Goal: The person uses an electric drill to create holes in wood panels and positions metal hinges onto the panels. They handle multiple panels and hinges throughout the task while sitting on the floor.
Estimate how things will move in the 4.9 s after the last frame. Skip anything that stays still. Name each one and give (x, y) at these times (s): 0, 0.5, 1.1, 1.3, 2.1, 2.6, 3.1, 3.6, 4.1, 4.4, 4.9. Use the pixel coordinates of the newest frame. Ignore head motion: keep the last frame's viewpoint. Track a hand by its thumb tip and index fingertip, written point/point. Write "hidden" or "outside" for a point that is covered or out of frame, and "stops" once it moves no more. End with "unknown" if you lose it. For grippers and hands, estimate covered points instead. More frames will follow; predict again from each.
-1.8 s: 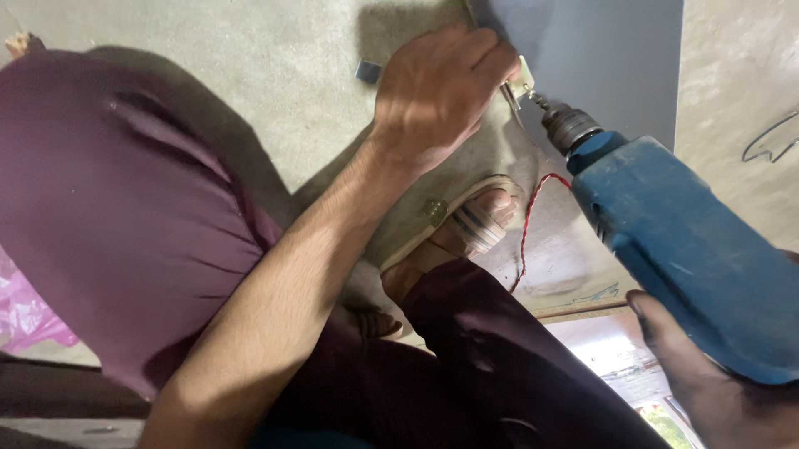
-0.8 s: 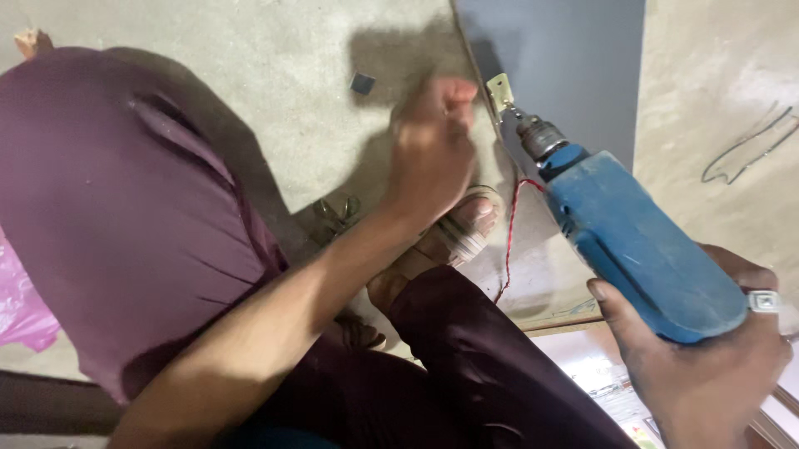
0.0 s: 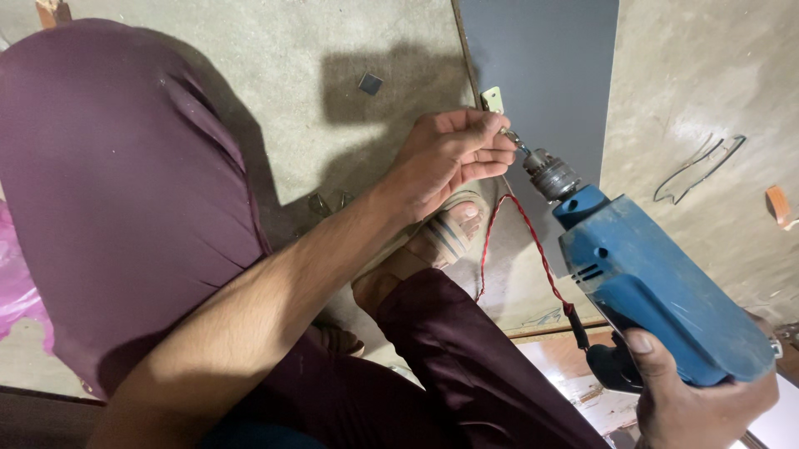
blue electric drill: (649, 281) (649, 278) (611, 229) (605, 223) (622, 232) (615, 281) (608, 293) (624, 291) (626, 292) (627, 292) (619, 293)
brass hinge: hidden hidden hidden hidden hidden hidden hidden hidden (470, 158) (470, 158) (454, 171)
left hand: (492, 119)/(505, 129) (499, 123)/(520, 134) (498, 118)/(521, 130) (495, 121)/(517, 130) (477, 172)/(492, 156) (483, 138)/(487, 137) (501, 138)/(496, 135) (419, 196)/(429, 190) (432, 184)/(443, 180) (452, 156)/(473, 149) (448, 185)/(452, 165)
right hand: (632, 334)/(706, 322) (625, 323)/(705, 301) (579, 271)/(658, 223) (577, 274)/(641, 233) (593, 276)/(651, 259) (595, 316)/(648, 301) (599, 328)/(634, 312) (611, 326)/(649, 313) (618, 322)/(629, 310) (615, 319)/(625, 306) (605, 320)/(615, 308)

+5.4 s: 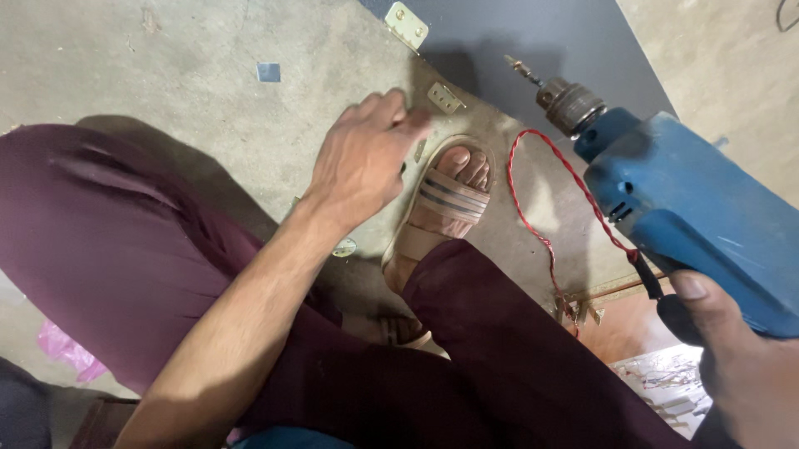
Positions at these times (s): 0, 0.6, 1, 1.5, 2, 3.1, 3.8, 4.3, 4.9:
blue electric drill: (693, 215) (682, 228) (665, 242) (647, 229) (628, 224) (596, 225) (591, 212) (559, 167) (703, 265)
brass hinge: (444, 97) (467, 92) (479, 96) (482, 98) (485, 99) (488, 103) (493, 108) (503, 70) (503, 70)
left hand: (387, 155)/(427, 123) (462, 108)/(451, 101) (463, 105)/(461, 100) (463, 98)/(458, 98) (464, 101)/(459, 97) (463, 133)/(462, 97) (456, 116)/(456, 105) outside outside
right hand: (680, 277)/(697, 255) (659, 301)/(686, 266) (641, 307)/(680, 275) (626, 298)/(668, 264) (604, 288)/(660, 255) (581, 291)/(621, 257) (571, 282)/(607, 247) (539, 226)/(631, 168) (662, 313)/(774, 288)

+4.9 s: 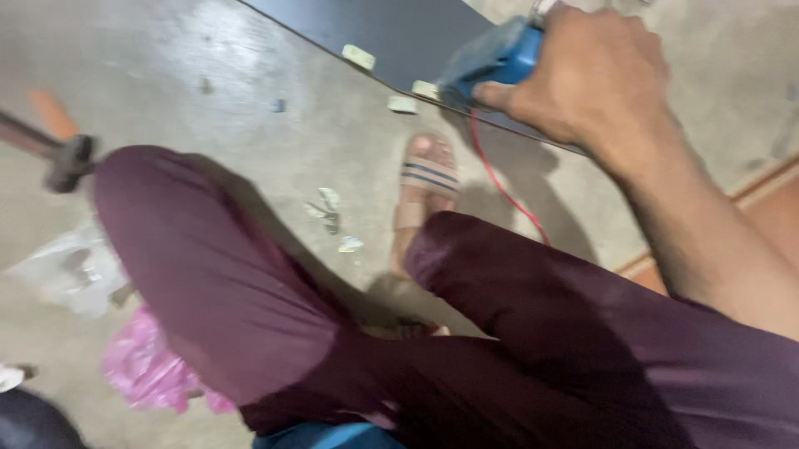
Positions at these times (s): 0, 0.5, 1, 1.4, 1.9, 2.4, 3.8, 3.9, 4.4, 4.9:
blue electric drill: (493, 60) (498, 38) (468, 44) (471, 38) (457, 37) (453, 38) (470, 43) (474, 43) (478, 35) (466, 20)
clear plastic bag of screws: (72, 268) (72, 268) (63, 239) (74, 222) (63, 232) (82, 235) stops
handful of screws: hidden hidden hidden hidden hidden hidden (20, 295) (24, 290) (43, 268) outside
left hand: (350, 335)/(356, 319) (59, 267)/(52, 249) (88, 237)/(67, 222) (112, 226)/(76, 216) (92, 231)/(73, 224) (77, 239)/(70, 236) (0, 283)/(0, 273) outside (21, 263)/(27, 254) outside
right hand: (489, 105)/(560, 67) (480, 60)/(485, 64) (463, 71)/(510, 41) (469, 62)/(518, 29) (457, 63)/(507, 27) (452, 65)/(503, 29) (466, 68)/(482, 59) (466, 67)/(483, 65) (469, 61)/(485, 55) (452, 66)/(526, 12)

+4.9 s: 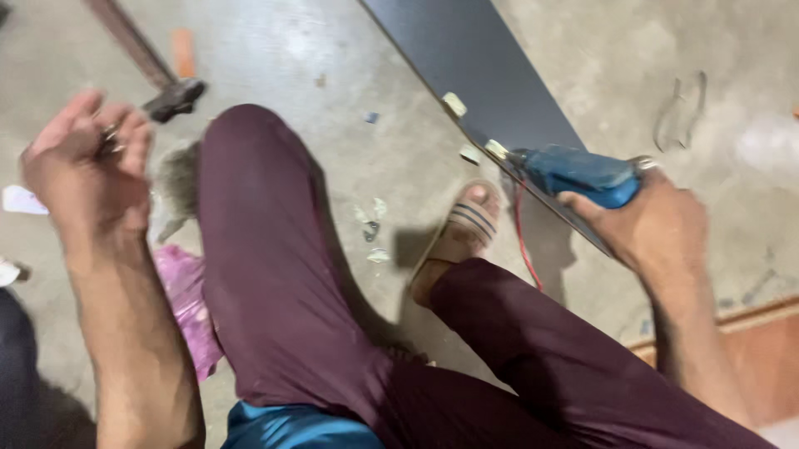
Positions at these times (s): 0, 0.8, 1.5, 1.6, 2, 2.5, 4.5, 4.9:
blue electric drill: (581, 175) (579, 195) (589, 188) (592, 193) (602, 200) (573, 182) (617, 192) (611, 192)
long gray wood panel: (481, 75) (481, 75) (481, 75) (481, 75) (481, 75) (481, 75) (496, 81) (497, 64)
handful of screws: (112, 137) (325, 131) (465, 127) (466, 127) hidden hidden hidden (482, 127)
left hand: (89, 137)/(88, 116) (482, 95)/(483, 98) (480, 101)/(490, 115) (481, 102)/(490, 117) (480, 135)/(489, 144) (466, 145)/(484, 150) (428, 66)/(436, 57) (493, 103)/(499, 113)
right hand: (562, 204)/(626, 187) (571, 223)/(620, 191) (581, 202)/(620, 200) (586, 208)/(619, 207) (596, 214)/(643, 204) (557, 207)/(610, 181) (612, 207)/(657, 211) (614, 204)/(644, 214)

